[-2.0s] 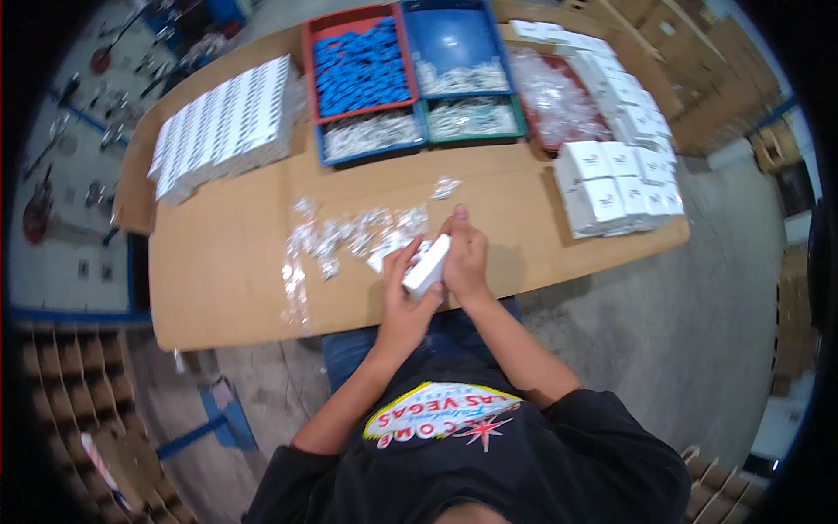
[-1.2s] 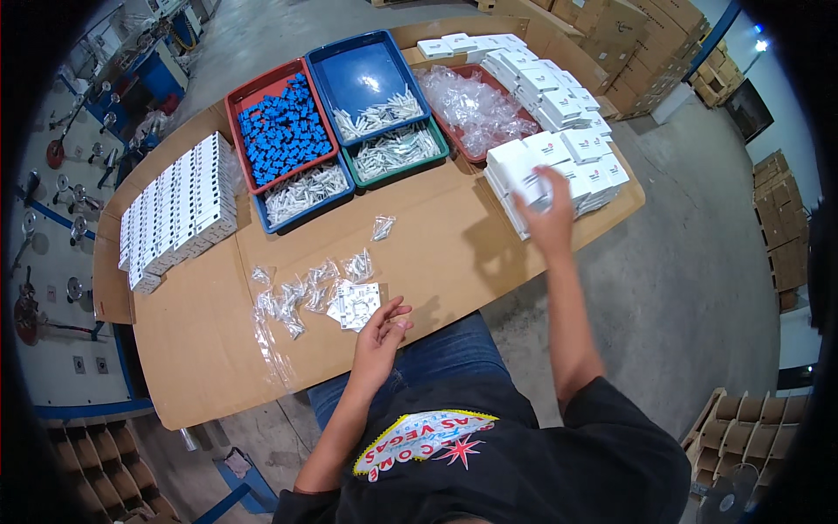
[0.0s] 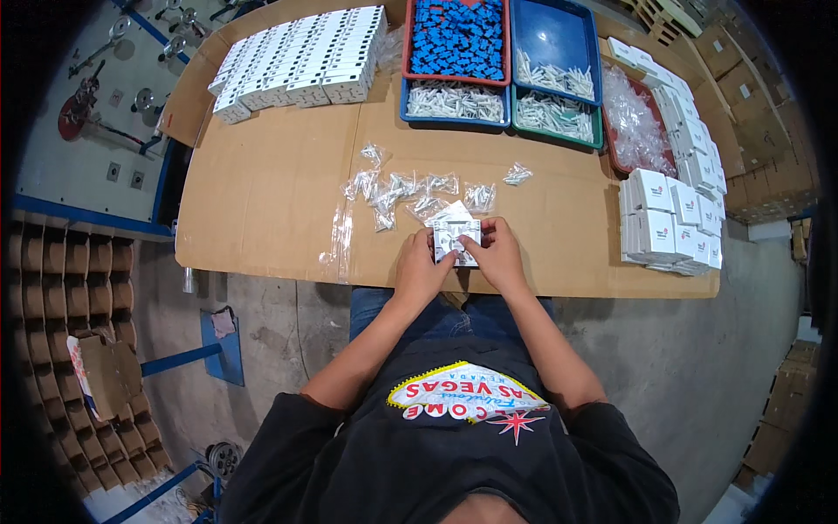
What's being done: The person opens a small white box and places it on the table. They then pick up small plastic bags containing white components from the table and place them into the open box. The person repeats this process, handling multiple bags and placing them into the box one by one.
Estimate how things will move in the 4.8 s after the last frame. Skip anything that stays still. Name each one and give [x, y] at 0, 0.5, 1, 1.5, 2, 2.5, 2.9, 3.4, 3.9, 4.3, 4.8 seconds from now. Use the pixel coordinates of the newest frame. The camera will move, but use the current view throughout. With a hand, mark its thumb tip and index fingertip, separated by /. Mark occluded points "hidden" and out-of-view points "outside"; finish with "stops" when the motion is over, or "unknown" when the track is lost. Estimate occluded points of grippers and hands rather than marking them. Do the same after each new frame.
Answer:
white slotted box base: [457, 242] [451, 247] [433, 252] [444, 248] [447, 246] [459, 255] [454, 259] [435, 251] [432, 253] [433, 252] [440, 255]
white square box lid: [452, 214] [462, 228] [496, 208] [510, 222] [513, 222] [490, 222] [477, 246] [457, 253] [452, 254] [453, 255] [460, 257]
left hand: [452, 252]/[433, 234] [438, 238]/[437, 233] [423, 230]/[431, 227] [413, 230]/[450, 220] [418, 229]/[449, 214] [435, 238]/[467, 224] [424, 221]/[472, 227] [423, 220]/[463, 232] [427, 218]/[464, 231] [427, 218]/[464, 230] [457, 266]/[467, 254]
right hand: [463, 239]/[480, 229] [479, 217]/[467, 220] [506, 210]/[507, 208] [535, 208]/[500, 196] [542, 204]/[503, 193] [475, 239]/[491, 201] [480, 232]/[469, 217] [444, 279]/[454, 227] [440, 285]/[447, 230] [440, 286]/[447, 231] [459, 269]/[459, 229]

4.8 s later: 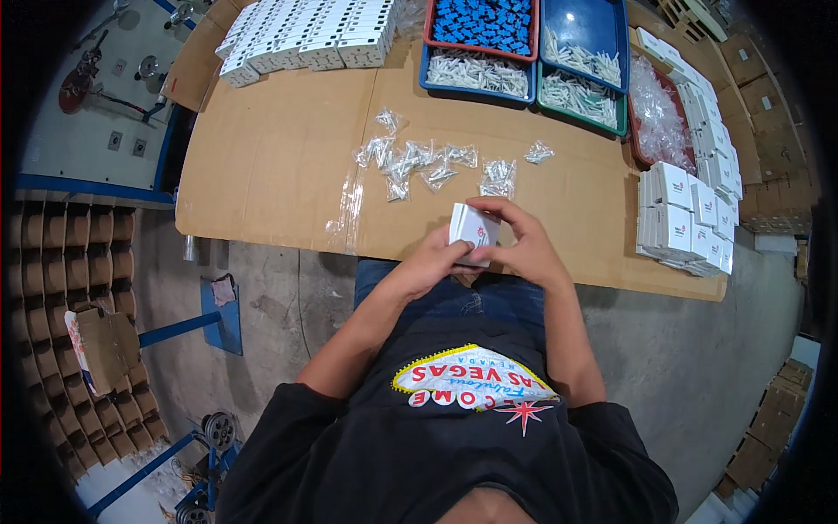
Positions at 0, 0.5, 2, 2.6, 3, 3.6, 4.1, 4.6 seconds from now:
white slotted box base: [457, 229] [489, 245] [506, 235] [482, 245] [487, 242] [475, 236] [517, 257] [699, 249]
white square box lid: [477, 233] [503, 243] [529, 226] [504, 243] [507, 242] [493, 233] [570, 255] [730, 252]
left hand: [470, 242]/[481, 230] [495, 265]/[507, 260] [500, 251]/[499, 231] [495, 255]/[491, 236] [497, 261]/[499, 238] [477, 237]/[478, 215] [504, 236]/[502, 209] [493, 237]/[493, 219]
right hand: [474, 245]/[476, 203] [510, 197]/[500, 222] [552, 195]/[527, 219] [504, 200]/[506, 222] [516, 196]/[507, 218] [507, 249]/[509, 200] [528, 288]/[544, 240] [690, 248]/[709, 252]

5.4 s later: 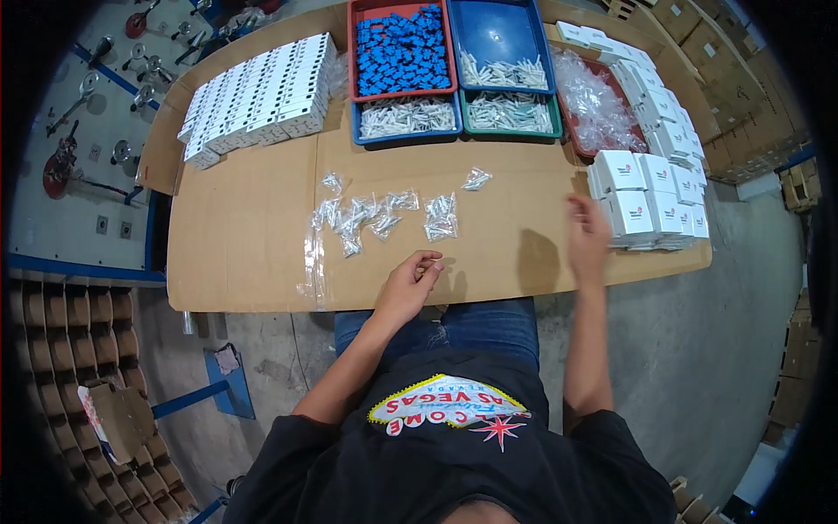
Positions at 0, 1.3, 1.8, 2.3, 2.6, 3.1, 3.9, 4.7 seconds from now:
small clear bag of white parts: [477, 179] [501, 181] [513, 156] [513, 75] [511, 63] [575, 76] hidden hidden
small clear bag of white parts: [446, 206] [446, 206] [446, 206] [446, 206] [446, 206] [446, 206] [451, 201] [480, 187]
left hand: [438, 267]/[439, 259] [316, 239]/[316, 230] stops
right hand: [574, 205]/[574, 197] [513, 172]/[505, 165] [518, 138]/[522, 146] [505, 71]/[509, 67] [511, 62]/[511, 50] [569, 72]/[576, 82] [466, 198]/[466, 196] [478, 197]/[481, 193]

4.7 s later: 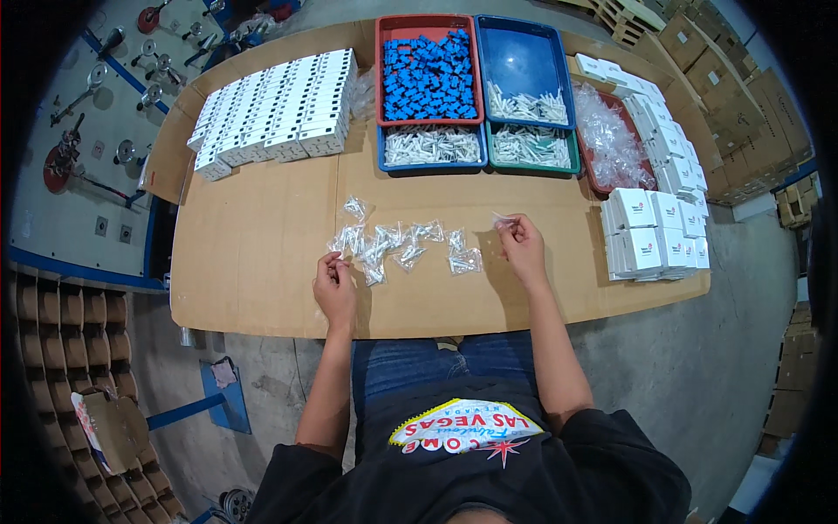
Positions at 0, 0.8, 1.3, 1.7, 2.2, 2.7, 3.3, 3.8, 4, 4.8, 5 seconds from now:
small clear bag of white parts: [504, 223] [509, 220] [526, 214] [528, 178] [537, 107] [550, 90] [544, 99] [612, 120] hidden hidden hidden
small clear bag of white parts: [456, 240] [456, 240] [456, 240] [456, 240] [456, 240] [456, 240] [456, 240] [456, 240] [456, 240] [474, 243] [486, 247]
right hand: [498, 229]/[500, 225] [522, 215]/[509, 209] [533, 200]/[525, 199] [535, 164]/[535, 169] [536, 102]/[539, 100] [537, 85]/[541, 84] [547, 92]/[546, 88] [610, 104]/[607, 108] [555, 165]/[551, 162] [487, 249]/[481, 235] [487, 246]/[483, 229]

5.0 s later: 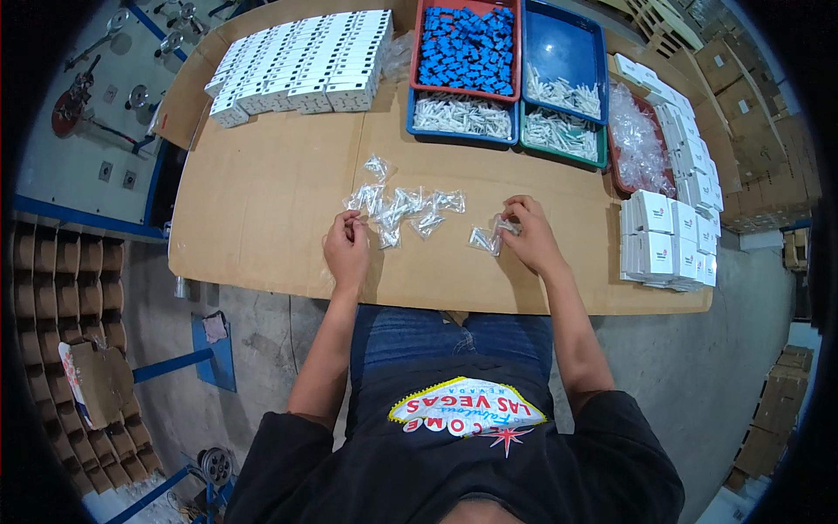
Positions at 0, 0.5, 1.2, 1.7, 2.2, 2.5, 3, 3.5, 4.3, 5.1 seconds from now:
small clear bag of white parts: [505, 225] [547, 217] [514, 158] [499, 105] [496, 102] [507, 114] [614, 141] hidden hidden hidden
small clear bag of white parts: [484, 240] [484, 240] [484, 240] [484, 240] [484, 240] [484, 240] [484, 240] [475, 241] [534, 211] [570, 148]
right hand: [505, 224]/[504, 207] [556, 202]/[544, 197] [503, 139]/[503, 141] [495, 104]/[497, 104] [499, 99]/[496, 93] [521, 116]/[517, 116] [605, 140]/[605, 134] [484, 248]/[491, 244] [545, 213]/[537, 201] [573, 127]/[578, 140]

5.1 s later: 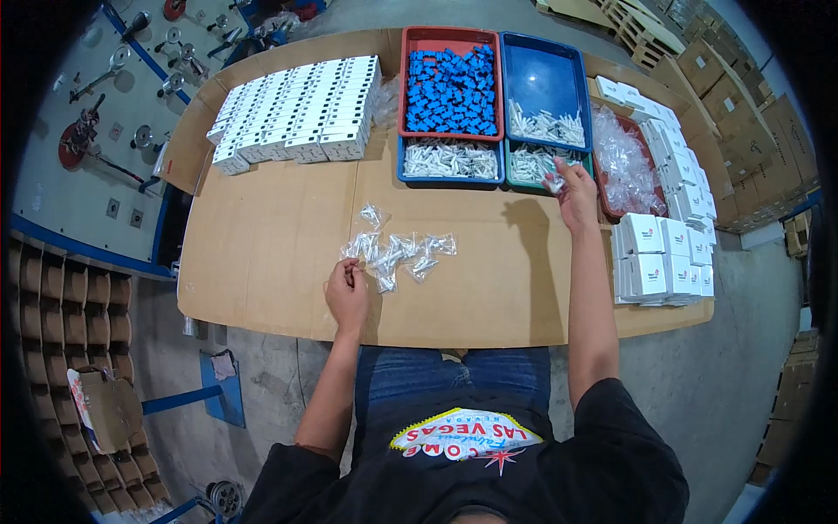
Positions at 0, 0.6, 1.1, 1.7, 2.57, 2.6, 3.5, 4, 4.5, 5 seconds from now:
small clear bag of white parts: [555, 181] [560, 115] [569, 105] hidden hidden hidden hidden hidden hidden hidden
small clear bag of white parts: [441, 245] [441, 245] [441, 245] [441, 245] [483, 249] [484, 248] [516, 207] [478, 147] [467, 139] [589, 174]
right hand: [557, 159]/[563, 172] [563, 110]/[557, 105] [574, 97]/[580, 100] [541, 193]/[538, 191] [492, 240]/[487, 234] [494, 239]/[489, 234] [504, 185]/[514, 193] [476, 139]/[475, 138] [477, 132]/[477, 131] [585, 162]/[583, 166]

